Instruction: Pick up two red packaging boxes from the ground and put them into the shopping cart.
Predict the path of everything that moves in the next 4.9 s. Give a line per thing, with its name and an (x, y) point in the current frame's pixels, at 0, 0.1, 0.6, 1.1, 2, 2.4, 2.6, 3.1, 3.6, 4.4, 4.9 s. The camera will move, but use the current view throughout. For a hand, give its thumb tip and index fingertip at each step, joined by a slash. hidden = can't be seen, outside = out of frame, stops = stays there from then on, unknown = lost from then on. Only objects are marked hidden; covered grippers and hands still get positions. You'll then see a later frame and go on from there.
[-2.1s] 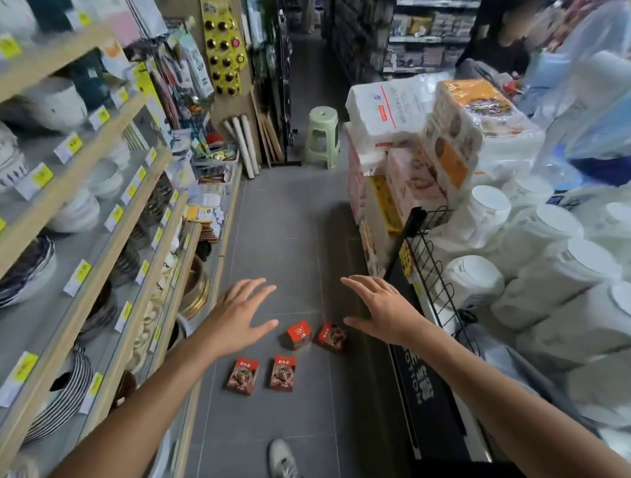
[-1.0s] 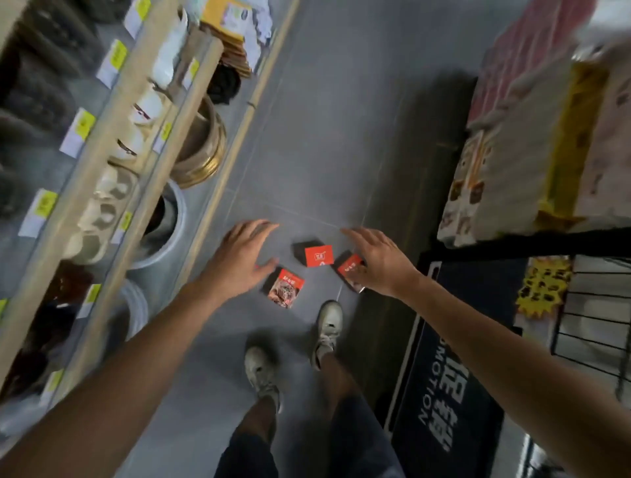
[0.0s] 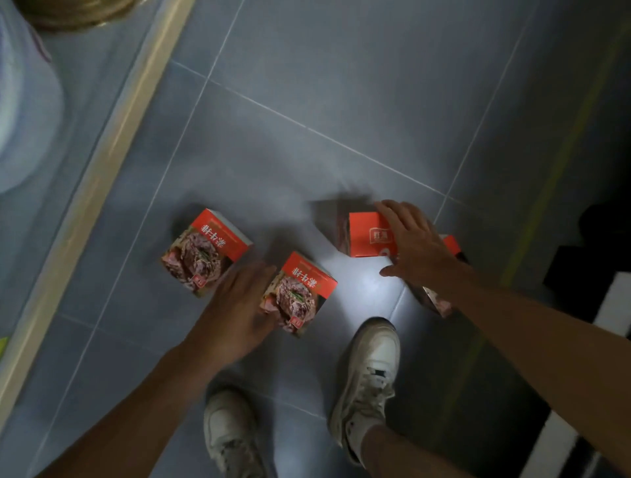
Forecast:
red packaging box: (298, 293) (298, 293) (298, 292) (294, 293) (224, 297) hidden hidden hidden hidden hidden hidden
red packaging box: (368, 235) (367, 234) (386, 245) (372, 242) (491, 253) hidden hidden hidden hidden hidden hidden
left hand: (275, 312)/(273, 272) (276, 312)/(274, 275) (288, 319)/(256, 281) (305, 315)/(267, 297) (238, 365)/(125, 281) unknown
right hand: (378, 275)/(380, 206) (377, 263)/(380, 207) (388, 272)/(400, 219) (376, 269)/(389, 218) (495, 352)/(569, 172) unknown

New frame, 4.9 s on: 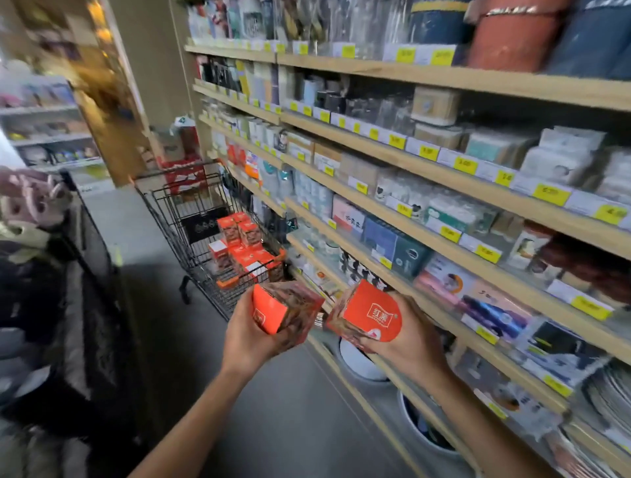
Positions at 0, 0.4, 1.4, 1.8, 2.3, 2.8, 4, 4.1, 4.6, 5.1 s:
red packaging box: (286, 310) (231, 253) (178, 203) (192, 207) (206, 227) (214, 247) (223, 255) stops
red packaging box: (366, 315) (296, 257) (230, 205) (239, 205) (241, 208) (241, 220) (231, 219) (229, 219) (232, 228) (235, 236)
left hand: (299, 334)/(270, 289) (247, 269)/(218, 243) (186, 208)/(165, 199) (200, 211)/(180, 204) (213, 225)/(194, 228) (221, 242)/(204, 250) (208, 230)/(204, 233) (204, 227)/(201, 227) (200, 221)/(197, 219) (203, 220)/(200, 217)
right hand: (357, 343)/(383, 296) (291, 275)/(304, 242) (225, 211)/(239, 191) (233, 209)/(245, 193) (236, 207)/(247, 197) (234, 218)/(245, 209) (224, 216)/(239, 207) (221, 216)/(237, 207) (221, 226)/(240, 220) (222, 234)/(239, 222)

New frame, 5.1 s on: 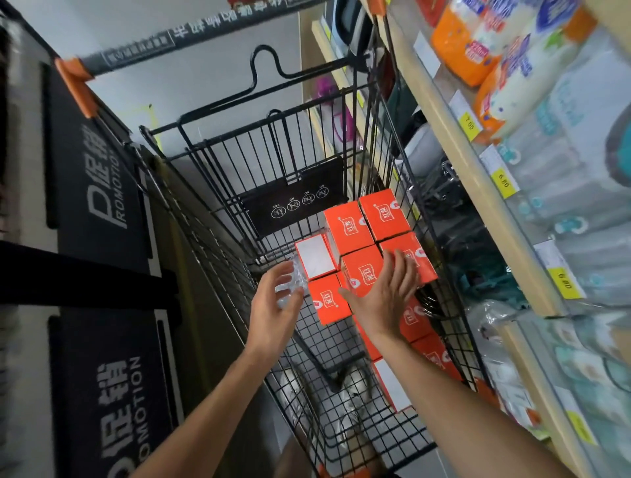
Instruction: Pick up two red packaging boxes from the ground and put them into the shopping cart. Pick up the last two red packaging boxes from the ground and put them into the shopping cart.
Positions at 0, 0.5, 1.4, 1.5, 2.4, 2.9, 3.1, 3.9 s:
left hand: (299, 286)/(292, 263) (313, 243)/(302, 191) unknown
right hand: (339, 289)/(388, 254) (384, 248)/(417, 194) unknown

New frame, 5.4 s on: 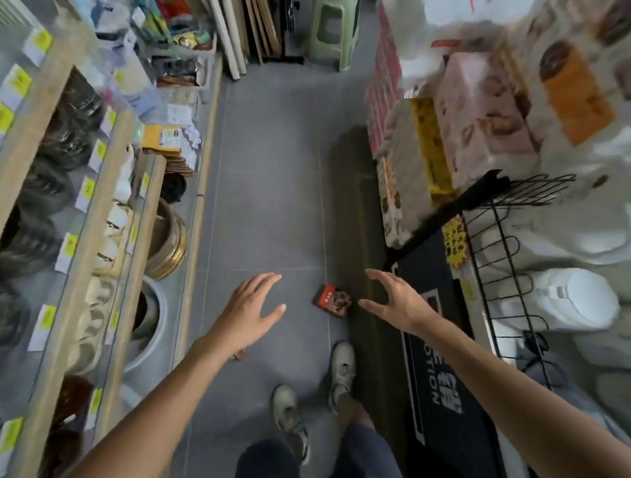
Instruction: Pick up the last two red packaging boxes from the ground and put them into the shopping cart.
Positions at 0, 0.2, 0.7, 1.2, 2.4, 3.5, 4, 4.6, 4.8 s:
red packaging box: (334, 301) (334, 301) (334, 301) (333, 301) (285, 314) (278, 308) (257, 278) (222, 210) (208, 196)
red packaging box: (238, 354) (238, 354) (238, 354) (238, 354) (238, 354) (244, 340) (208, 301) (87, 235) (26, 222)
left hand: (284, 303)/(280, 276) (290, 294)/(286, 278) (305, 300)/(303, 289) (306, 310)/(303, 300) (250, 348)/(232, 342) (251, 341)/(230, 329) (214, 315)/(180, 291) (110, 279)/outside (62, 278)/outside
right hand: (359, 299)/(366, 268) (352, 297)/(358, 274) (342, 299)/(347, 280) (330, 307)/(330, 288) (283, 322)/(285, 300) (279, 316)/(279, 294) (257, 292)/(264, 253) (217, 248)/(244, 158) (203, 244)/(231, 126)

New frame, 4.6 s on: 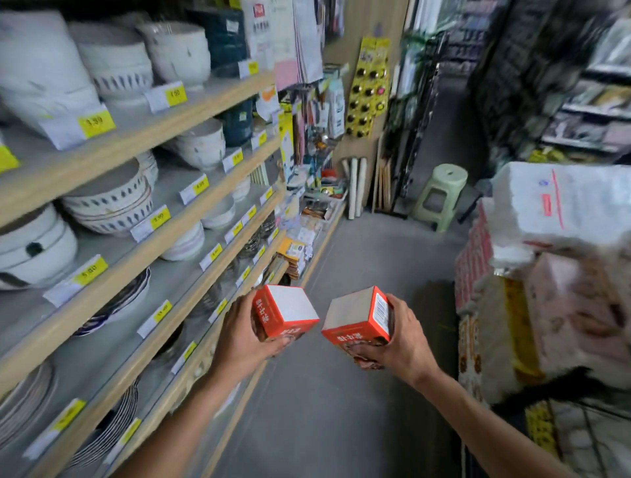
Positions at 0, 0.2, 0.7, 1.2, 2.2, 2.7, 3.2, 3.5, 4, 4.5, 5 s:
red packaging box: (359, 325) (364, 319) (344, 288) (151, 423) hidden hidden hidden hidden hidden hidden hidden
red packaging box: (283, 313) (275, 302) (228, 320) outside hidden hidden hidden hidden hidden hidden hidden
left hand: (289, 343)/(264, 288) (282, 334)/(249, 274) (246, 354)/(178, 296) outside unknown
right hand: (352, 348)/(379, 299) (357, 343)/(385, 286) (346, 322)/(360, 249) outside/(140, 362) unknown

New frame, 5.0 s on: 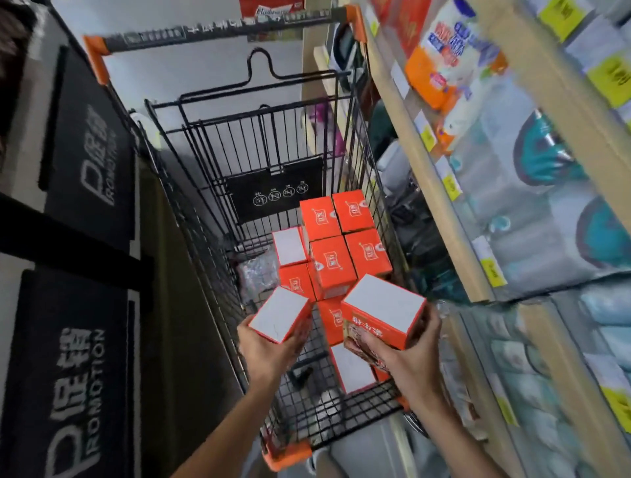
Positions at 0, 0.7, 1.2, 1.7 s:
red packaging box: (383, 315) (373, 318) (374, 310) (379, 303)
red packaging box: (281, 317) (305, 320) (311, 320) (311, 320)
left hand: (300, 340)/(261, 321) (325, 328)/(291, 331) (298, 319)/(284, 306) (312, 326)/(304, 306)
right hand: (361, 338)/(414, 302) (354, 337)/(407, 313) (351, 322)/(402, 312) (353, 308)/(402, 313)

